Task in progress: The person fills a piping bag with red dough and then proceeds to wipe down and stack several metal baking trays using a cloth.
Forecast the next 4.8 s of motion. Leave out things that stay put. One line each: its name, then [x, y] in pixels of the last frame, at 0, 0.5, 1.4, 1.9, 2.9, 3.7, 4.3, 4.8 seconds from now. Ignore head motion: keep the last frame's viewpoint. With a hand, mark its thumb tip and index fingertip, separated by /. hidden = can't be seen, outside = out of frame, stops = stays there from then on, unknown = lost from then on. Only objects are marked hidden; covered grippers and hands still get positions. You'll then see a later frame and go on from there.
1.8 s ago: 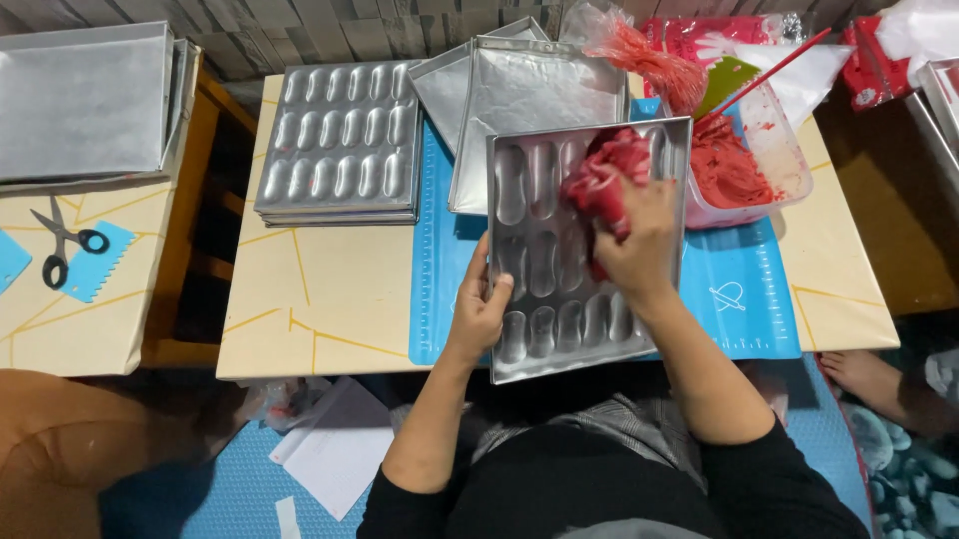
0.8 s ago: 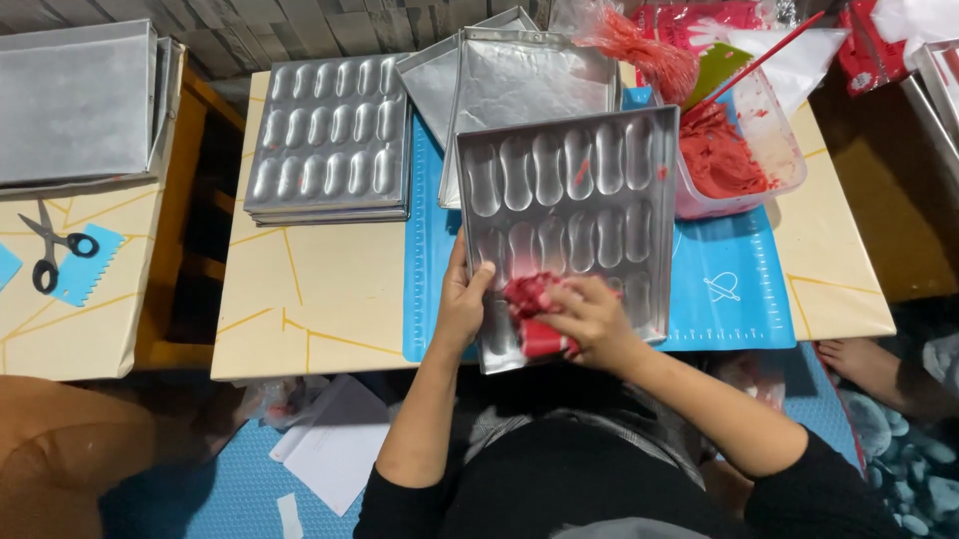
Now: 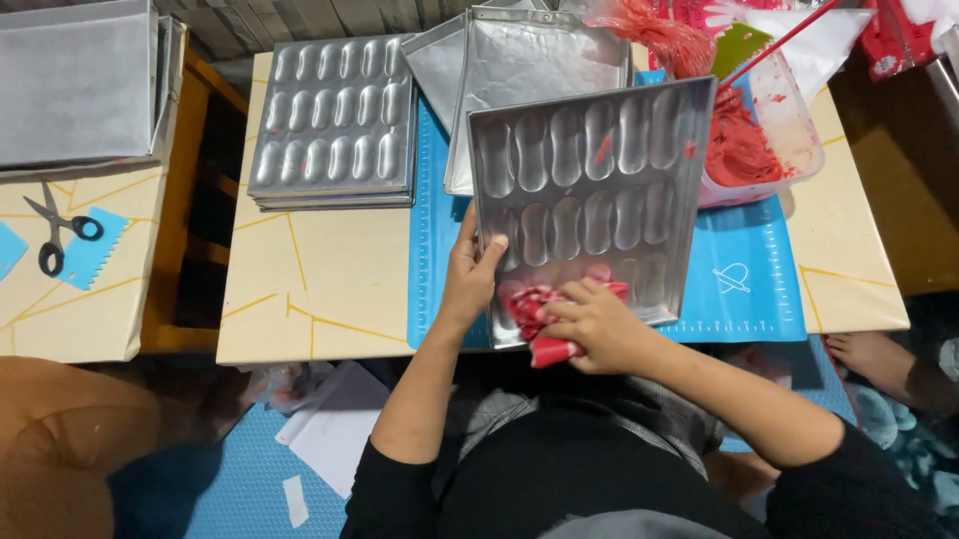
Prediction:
metal baking tray with oval molds: [586, 213] [596, 206] [601, 194] [586, 227] [570, 231] [577, 252] [602, 241] [573, 248]
red cloth with white stripes: [542, 314] [529, 286] [547, 304] [628, 147] [577, 222] [593, 253] [636, 165] [580, 227]
left hand: [499, 238]/[479, 190] [500, 224]/[482, 185] [497, 208]/[480, 172] [498, 236]/[478, 194] [494, 219]/[495, 226] [496, 229]/[499, 240] [524, 231]/[528, 240] [495, 212]/[493, 216]
right hand: [576, 352]/[547, 333] [541, 289]/[518, 271] [546, 316]/[526, 304] [631, 176]/[624, 111] [573, 254]/[569, 202] [584, 287]/[591, 240] [621, 194]/[628, 145] [585, 271]/[577, 214]

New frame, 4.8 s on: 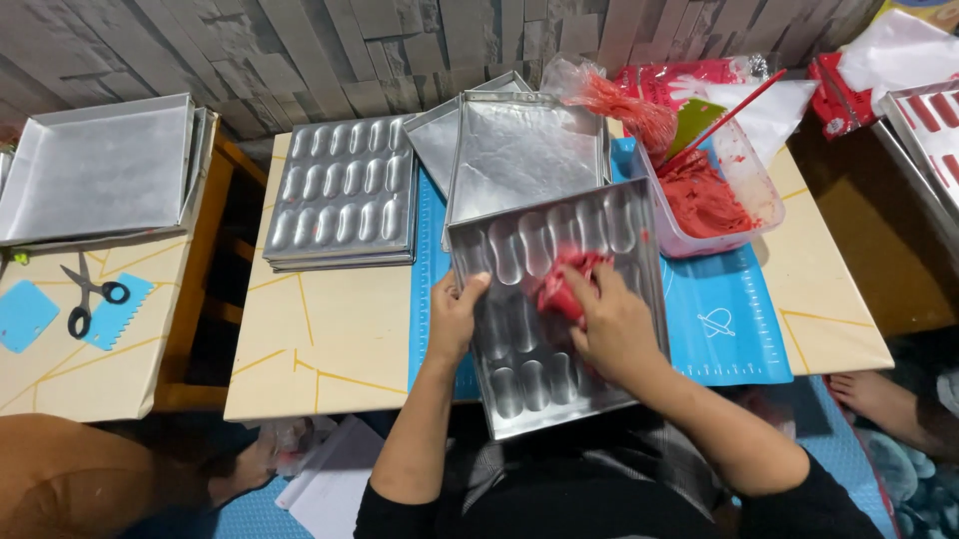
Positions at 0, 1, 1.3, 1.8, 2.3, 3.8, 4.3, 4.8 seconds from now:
metal baking tray with oval molds: [560, 305] [551, 320] [582, 304] [574, 314] [559, 318] [556, 318] [540, 316] [537, 314]
red cloth with white stripes: [566, 286] [560, 242] [487, 283] [511, 287] [581, 256] [583, 252] [592, 238] [495, 308]
left hand: [487, 275]/[485, 278] [448, 283]/[435, 240] [467, 293]/[456, 257] [474, 314]/[468, 276] [462, 323]/[454, 282] [471, 343]/[451, 297] [455, 339]/[431, 303] [442, 323]/[430, 293]
right hand: [575, 327]/[563, 274] [570, 268]/[551, 233] [494, 304]/[480, 266] [514, 305]/[501, 266] [575, 260]/[578, 239] [578, 246]/[591, 234] [588, 234]/[594, 214] [516, 349]/[502, 311]

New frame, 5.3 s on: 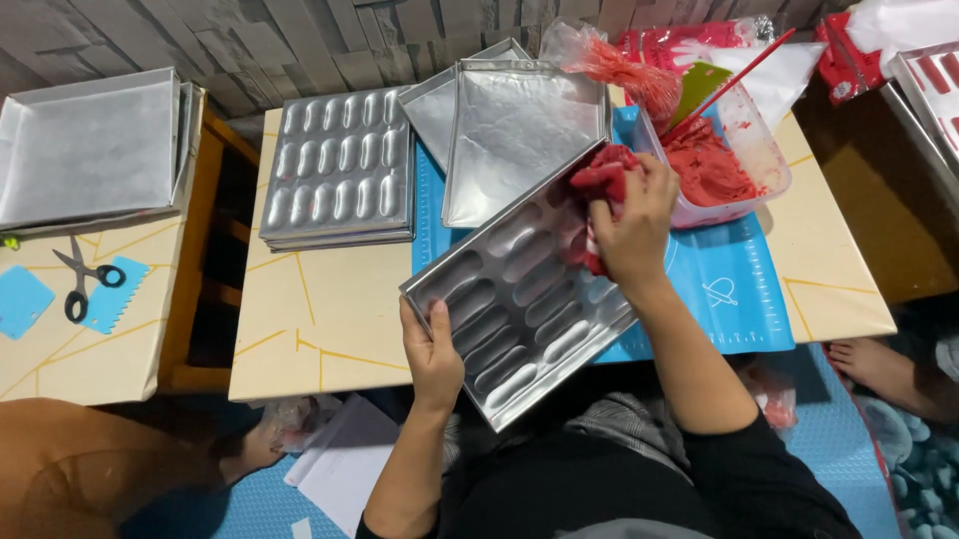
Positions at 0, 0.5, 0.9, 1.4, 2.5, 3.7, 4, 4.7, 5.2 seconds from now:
metal baking tray with oval molds: [530, 281] [576, 285] [590, 280] [591, 280] [585, 267] [460, 208] [432, 172] [506, 127] [511, 128]
red cloth with white stripes: [601, 192] [599, 193] [535, 216] [554, 205] [573, 199] [515, 323] [653, 276] [760, 263] [573, 267]
left hand: [437, 312]/[425, 279] [364, 307]/[399, 226] [510, 265]/[501, 201] [513, 272]/[491, 218] [506, 280]/[486, 234] [397, 239]/[356, 212] [368, 198]/[316, 185] [447, 144]/[405, 141] [476, 292]/[442, 265]
right hand: [596, 193]/[609, 175] [588, 219]/[597, 186] [518, 240]/[518, 218] [538, 217]/[538, 192] [562, 214]/[559, 193] [516, 342]/[498, 308] [650, 266]/[654, 249] [769, 252]/[778, 236] [574, 284]/[567, 255]

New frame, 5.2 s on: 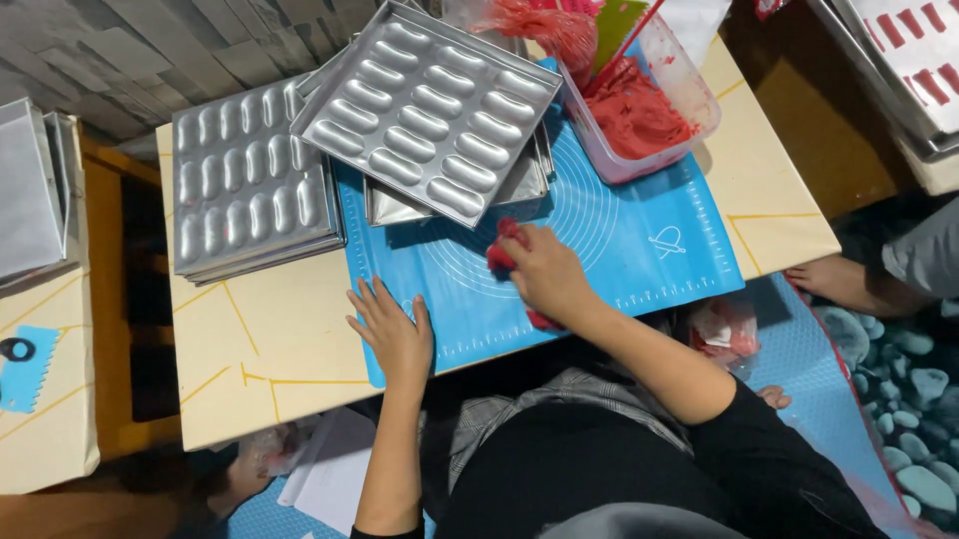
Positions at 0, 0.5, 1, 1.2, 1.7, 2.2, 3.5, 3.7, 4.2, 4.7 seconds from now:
red cloth with white stripes: [509, 255] [748, 271] [800, 240] [692, 224] [650, 215] stops
metal baking tray with oval molds: [252, 172] [252, 172] [252, 172] [252, 172] [234, 178] [241, 181] [219, 182] [224, 185] [209, 185] [192, 168]
left hand: [418, 299]/[376, 279] [422, 300]/[377, 283] [316, 293]/[310, 277] [217, 253]/[214, 242] [156, 252]/[158, 267] [173, 253]/[169, 270] [126, 257]/[143, 254] [133, 261]/[153, 259] [118, 267]/[134, 261] [75, 238]/[108, 224]
right hand: [514, 271]/[500, 243] [756, 258]/[768, 232] [811, 256]/[815, 247] [710, 249]/[699, 211] [667, 241]/[658, 212] stops

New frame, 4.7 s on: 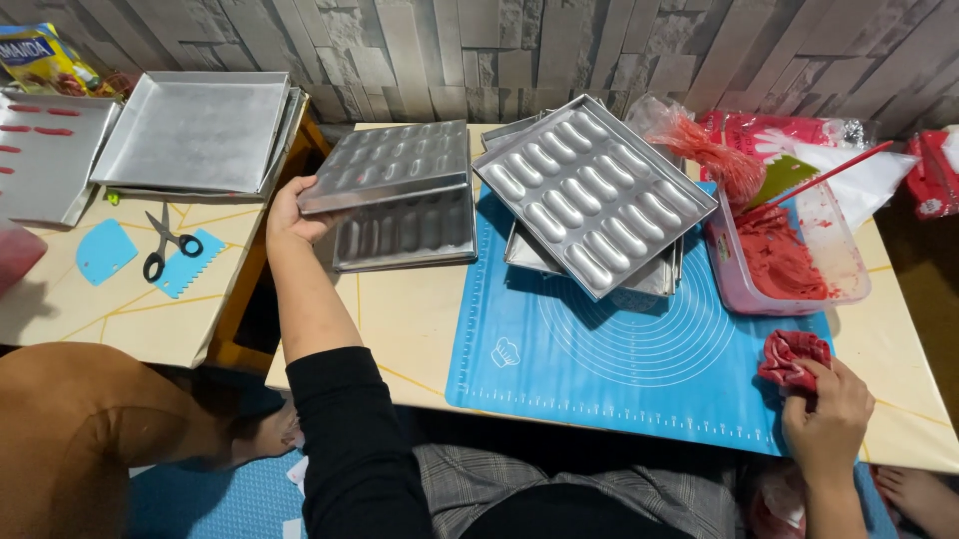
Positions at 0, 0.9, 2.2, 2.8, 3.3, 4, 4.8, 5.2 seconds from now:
red cloth with white stripes: [793, 362] [797, 361] [729, 367] [606, 234] [588, 408] [724, 235] [599, 253] [575, 403]
metal baking tray with oval molds: [390, 162] [387, 114] [597, 310] [636, 323] [623, 309] [644, 410] [611, 313] [596, 300]
left hand: [310, 181]/[329, 180] [301, 135]/[315, 128] [518, 300]/[532, 289] [554, 283]/[576, 285] [539, 278]/[562, 276] [623, 373]/[633, 360] [533, 289]/[544, 289] [515, 278]/[529, 277]
right hand: [801, 397]/[803, 361] [798, 391]/[814, 360] [733, 358]/[718, 334] [601, 259]/[588, 238] [589, 433]/[571, 416] [646, 278]/[646, 259] [604, 283]/[595, 263] [587, 424]/[561, 399]

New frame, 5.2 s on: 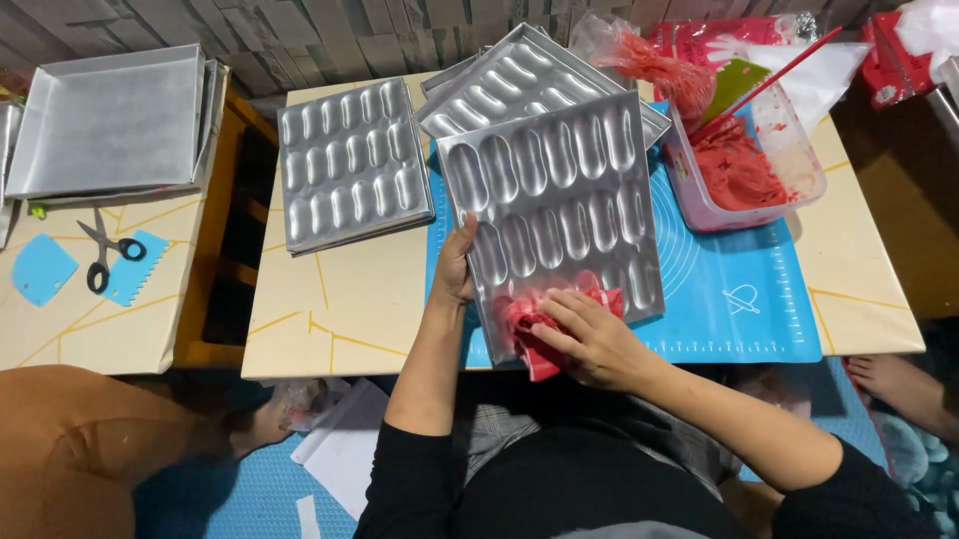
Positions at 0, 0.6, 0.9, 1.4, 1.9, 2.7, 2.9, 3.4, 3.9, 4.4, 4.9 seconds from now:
red cloth with white stripes: [542, 329] [541, 308] [550, 198] [525, 243] [546, 244] [574, 317] [591, 237] [584, 261] [592, 295] [563, 316] [569, 297]
metal baking tray with oval molds: [554, 228] [566, 239] [576, 249] [576, 250] [566, 234] [564, 237] [571, 234] [572, 231] [565, 228] [569, 222] [571, 221]
left hand: [470, 218]/[484, 215] [478, 218]/[493, 223] [487, 225]/[503, 229] [488, 222]/[503, 227] [494, 234]/[496, 224] [495, 242]/[495, 229] [504, 243]/[506, 223] [507, 241]/[507, 220] [507, 240]/[504, 219] [501, 243]/[504, 217] [503, 247]/[509, 218]
right hand: [556, 347]/[528, 328] [533, 326]/[525, 320] [554, 213]/[548, 194] [527, 252]/[518, 242] [543, 256]/[537, 249] [564, 343]/[564, 340] [591, 241]/[590, 240] [586, 272]/[584, 268] [587, 304]/[583, 296] [552, 331]/[553, 327] [562, 299]/[564, 299]

